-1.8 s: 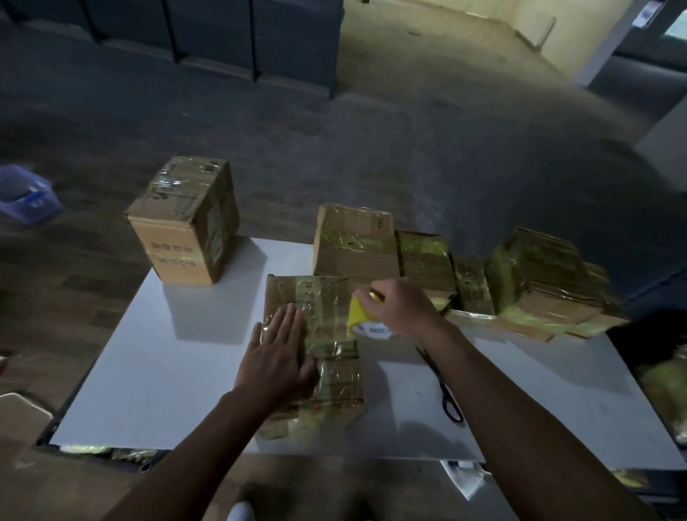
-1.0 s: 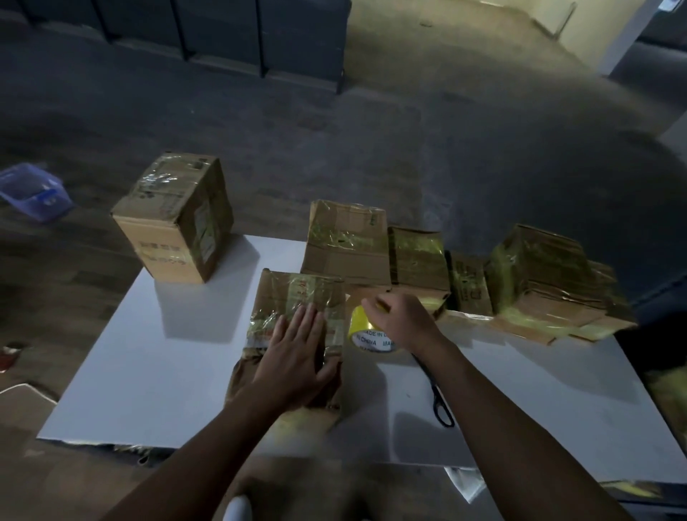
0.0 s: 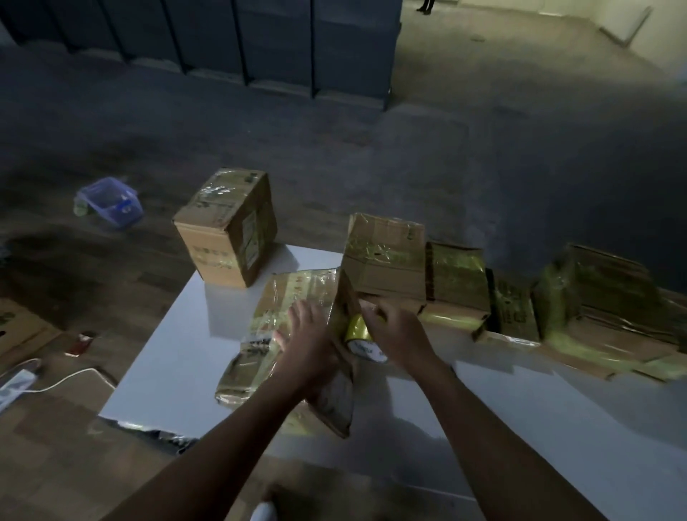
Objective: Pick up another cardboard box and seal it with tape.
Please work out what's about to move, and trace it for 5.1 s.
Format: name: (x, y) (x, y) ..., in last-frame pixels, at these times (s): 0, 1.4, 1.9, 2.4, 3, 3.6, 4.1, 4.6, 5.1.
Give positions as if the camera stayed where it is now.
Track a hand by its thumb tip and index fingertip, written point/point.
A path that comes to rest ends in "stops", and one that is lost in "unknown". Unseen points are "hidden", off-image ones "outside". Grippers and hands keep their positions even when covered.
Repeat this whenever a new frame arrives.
cardboard box with large black characters: (292, 346) (272, 359) (276, 356) (271, 356) (271, 356) (278, 356) (265, 360) (303, 357) (275, 356)
yellow tape roll: (365, 338) (293, 322) (311, 329) (325, 332) (338, 334) (380, 379) (359, 367) (340, 317) (285, 311)
left hand: (329, 351)/(314, 300) (278, 351)/(271, 303) (283, 344)/(282, 306) (293, 352)/(298, 315) (328, 371)/(321, 319) (344, 375)/(321, 322) (323, 365)/(319, 314) (296, 329)/(295, 283) (255, 343)/(254, 298)
right hand: (364, 306)/(373, 324) (289, 294)/(303, 311) (316, 293)/(324, 318) (326, 297)/(346, 322) (344, 303)/(349, 326) (376, 347)/(377, 360) (359, 337)/(367, 364) (336, 286)/(352, 307) (285, 287)/(307, 310)

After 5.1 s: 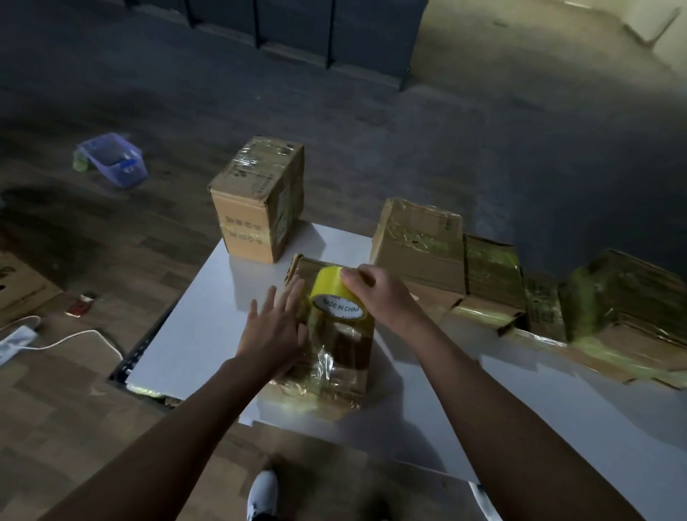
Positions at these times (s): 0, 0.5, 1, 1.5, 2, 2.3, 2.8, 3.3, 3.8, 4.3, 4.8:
cardboard box with large black characters: (320, 338) (322, 334) (319, 333) (322, 334) (323, 332) (323, 336) (352, 342) (363, 365) stops
yellow tape roll: (338, 294) (364, 300) (373, 304) (399, 332) (397, 341) (400, 326) (392, 301) (359, 311) (357, 313) (394, 328) (414, 340)
left hand: (301, 324)/(299, 277) (316, 315)/(308, 271) (344, 324)/(332, 280) (359, 332)/(353, 292) (368, 329)/(352, 297) (367, 328)/(357, 293) (360, 316)/(367, 302) (333, 336)/(344, 296) (337, 338)/(346, 297) (347, 342)/(356, 294) (349, 341)/(356, 299)
right hand: (341, 270)/(361, 295) (358, 266)/(383, 289) (372, 273)/(391, 302) (392, 306)/(414, 325) (391, 307)/(399, 327) (396, 296)/(405, 317) (389, 268)/(397, 288) (355, 277)/(367, 301) (358, 285)/(370, 315) (386, 289)/(406, 316) (406, 301)/(429, 324)

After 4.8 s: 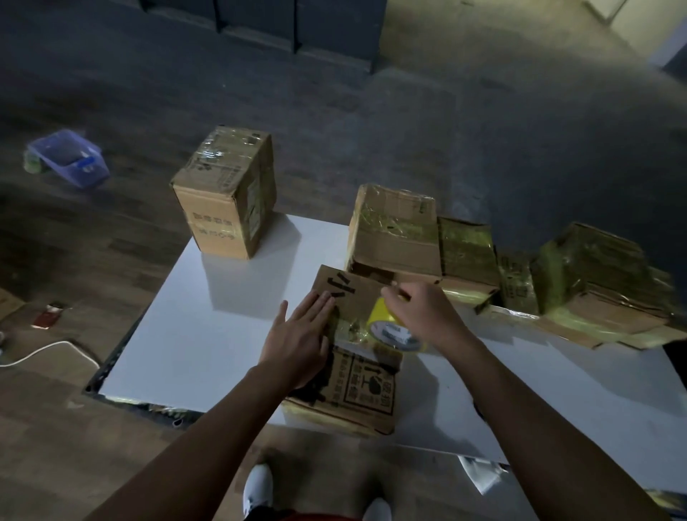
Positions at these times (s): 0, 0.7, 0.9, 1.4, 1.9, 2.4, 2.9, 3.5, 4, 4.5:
cardboard box with large black characters: (346, 350) (349, 349) (352, 351) (352, 350) (355, 352) (349, 348) (346, 347) (304, 312) stops
yellow tape roll: (393, 325) (403, 328) (430, 339) (438, 350) (443, 370) (443, 369) (449, 388) (370, 380) (382, 391) (382, 391)
left hand: (329, 331)/(334, 289) (343, 331)/(351, 294) (348, 332)/(356, 298) (360, 341)/(360, 297) (388, 354)/(376, 308) (421, 388)/(398, 332) (406, 379)/(397, 331) (331, 369)/(365, 323) (362, 350)/(365, 320) (429, 348)/(433, 322)
right hand: (383, 287)/(406, 308) (400, 295)/(419, 320) (416, 302)/(439, 324) (424, 315)/(451, 335) (418, 330)/(445, 349) (426, 336)/(454, 354) (434, 348)/(446, 369) (375, 349)/(381, 370) (385, 350)/(380, 368) (419, 342)/(421, 359)

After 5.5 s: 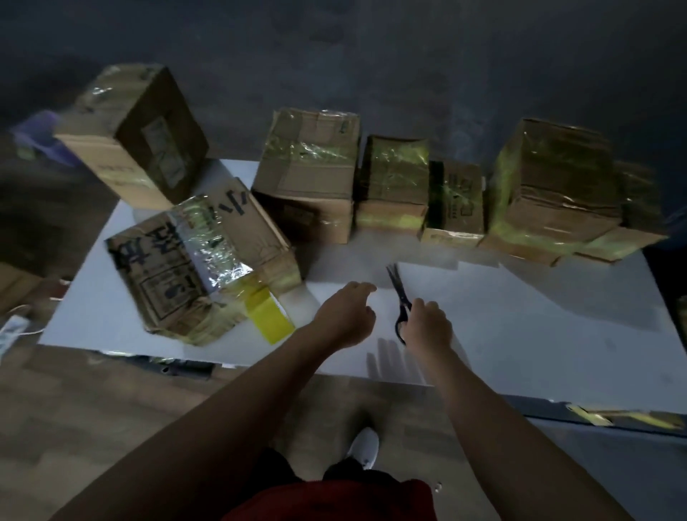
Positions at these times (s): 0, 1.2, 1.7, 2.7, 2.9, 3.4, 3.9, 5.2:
yellow tape roll: (269, 316) (239, 321) (241, 320) (240, 319) (241, 319) (240, 319) (239, 319) (292, 326)
black scissors: (404, 304) (275, 285) (278, 282) (279, 279) (262, 279) (259, 279) (261, 278) (336, 293)
left hand: (368, 303)/(373, 280) (220, 298)/(207, 297) (236, 312)/(209, 294) (232, 315)/(207, 296) (232, 314)/(206, 295) (233, 317)/(206, 294) (232, 318)/(204, 295) (283, 324)/(275, 312)
right hand: (404, 314)/(416, 306) (285, 292)/(276, 285) (298, 286)/(281, 283) (286, 290)/(282, 279) (270, 289)/(265, 282) (263, 289)/(261, 281) (270, 289)/(262, 280) (337, 308)/(341, 305)

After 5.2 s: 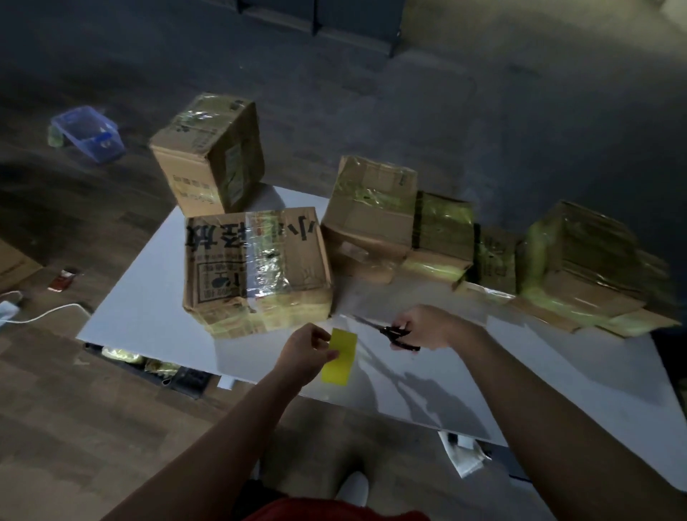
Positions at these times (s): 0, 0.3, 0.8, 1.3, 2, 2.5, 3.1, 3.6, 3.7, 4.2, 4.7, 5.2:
cardboard box with large black characters: (258, 269) (258, 269) (258, 269) (258, 269) (257, 265) (253, 271) (279, 297) stops
yellow tape roll: (339, 357) (399, 357) (397, 351) (402, 344) (393, 341) stops
black scissors: (389, 331) (432, 357) (427, 347) (417, 326) (423, 351) stops
left hand: (336, 354)/(328, 341) (383, 352)/(384, 345) (376, 353)/(375, 357) (394, 339)/(381, 319) (284, 243)/(290, 231) (276, 266)/(263, 211) (273, 259)/(238, 257) (248, 247)/(236, 258) (252, 248)/(236, 260) (275, 265)/(243, 255) (275, 264)/(260, 277) (261, 256)/(262, 271)
right hand: (391, 345)/(394, 343) (442, 367)/(447, 364) (441, 364)/(442, 353) (434, 332)/(428, 331) (321, 271)/(329, 293) (322, 280)/(324, 293) (264, 254)/(328, 232) (302, 257)/(339, 243) (295, 259)/(340, 250) (319, 263)/(325, 282) (300, 256)/(333, 267) (300, 250)/(312, 269)

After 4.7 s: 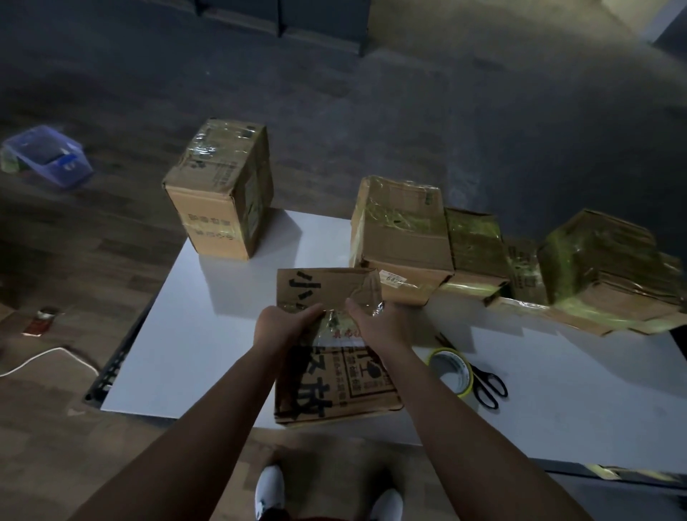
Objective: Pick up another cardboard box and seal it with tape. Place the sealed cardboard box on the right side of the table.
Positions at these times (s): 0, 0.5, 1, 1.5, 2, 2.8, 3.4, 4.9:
cardboard box with large black characters: (335, 344) (333, 341) (330, 344) (299, 323) (277, 300) (297, 270) (306, 209) (291, 204)
tall taped cardboard box: (220, 188) (220, 188) (220, 188) (220, 188) (220, 188) (220, 188) (220, 188) (215, 276)
left hand: (325, 307)/(307, 321) (309, 301)/(307, 315) (336, 323)/(288, 289) (286, 296)/(266, 281) (258, 274)/(233, 255) (312, 328)/(328, 262) (318, 253)/(339, 210) (184, 242)/(164, 287)
right hand: (349, 296)/(377, 300) (350, 290)/(354, 304) (328, 316)/(383, 289) (339, 289)/(354, 293) (330, 250)/(334, 251) (370, 254)/(351, 230) (361, 265)/(348, 240) (215, 242)/(242, 271)

